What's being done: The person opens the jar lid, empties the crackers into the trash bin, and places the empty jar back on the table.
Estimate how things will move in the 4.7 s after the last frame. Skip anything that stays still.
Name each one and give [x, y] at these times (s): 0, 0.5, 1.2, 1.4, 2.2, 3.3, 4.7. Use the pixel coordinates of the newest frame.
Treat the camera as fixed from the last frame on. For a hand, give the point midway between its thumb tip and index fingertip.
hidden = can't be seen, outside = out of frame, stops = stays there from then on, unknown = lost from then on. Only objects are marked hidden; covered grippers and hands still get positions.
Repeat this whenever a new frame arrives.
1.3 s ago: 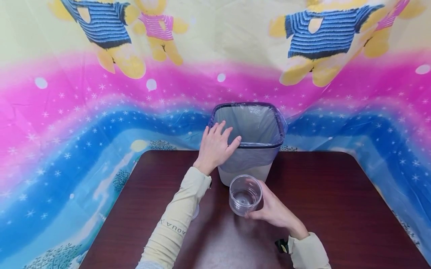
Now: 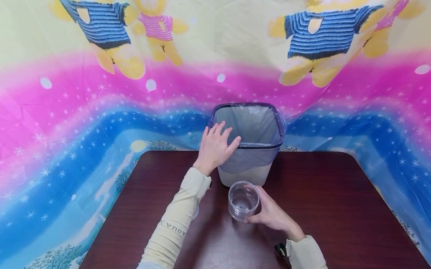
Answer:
clear plastic jar: [243, 201] [243, 203] [243, 205] [243, 205] [242, 208] [242, 210] [242, 213]
right hand: [246, 205] [246, 206] [246, 208] [246, 209] [245, 211] [245, 214] [246, 217]

